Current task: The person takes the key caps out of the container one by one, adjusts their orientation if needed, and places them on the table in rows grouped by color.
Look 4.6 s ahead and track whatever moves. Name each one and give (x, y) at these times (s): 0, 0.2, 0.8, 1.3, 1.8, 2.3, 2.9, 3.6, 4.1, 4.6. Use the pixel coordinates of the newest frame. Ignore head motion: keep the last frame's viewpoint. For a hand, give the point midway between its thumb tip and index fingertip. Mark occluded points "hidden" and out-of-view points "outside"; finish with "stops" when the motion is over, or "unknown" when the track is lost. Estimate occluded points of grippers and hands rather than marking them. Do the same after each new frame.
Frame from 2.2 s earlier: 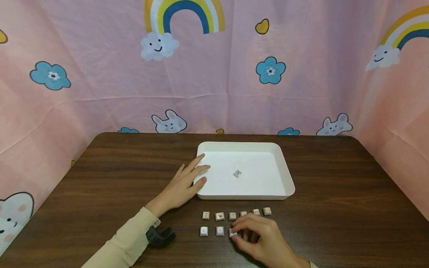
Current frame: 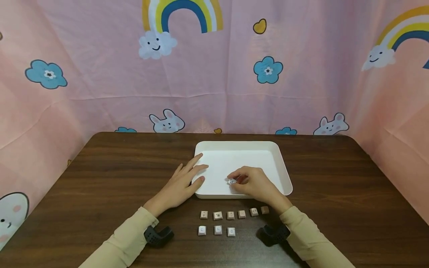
pale lavender key cap: (232, 181) (235, 177) (240, 173) (250, 183) (255, 199) (248, 210) (245, 229) stops
right hand: (225, 181) (225, 176) (231, 175) (241, 186) (245, 201) (242, 216) (240, 235) stops

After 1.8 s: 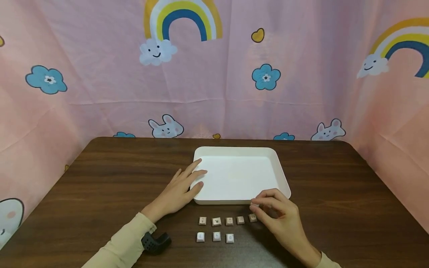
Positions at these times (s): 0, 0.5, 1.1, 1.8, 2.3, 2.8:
pale lavender key cap: (254, 204) (247, 215) (245, 235) stops
right hand: (244, 206) (241, 221) (239, 240) stops

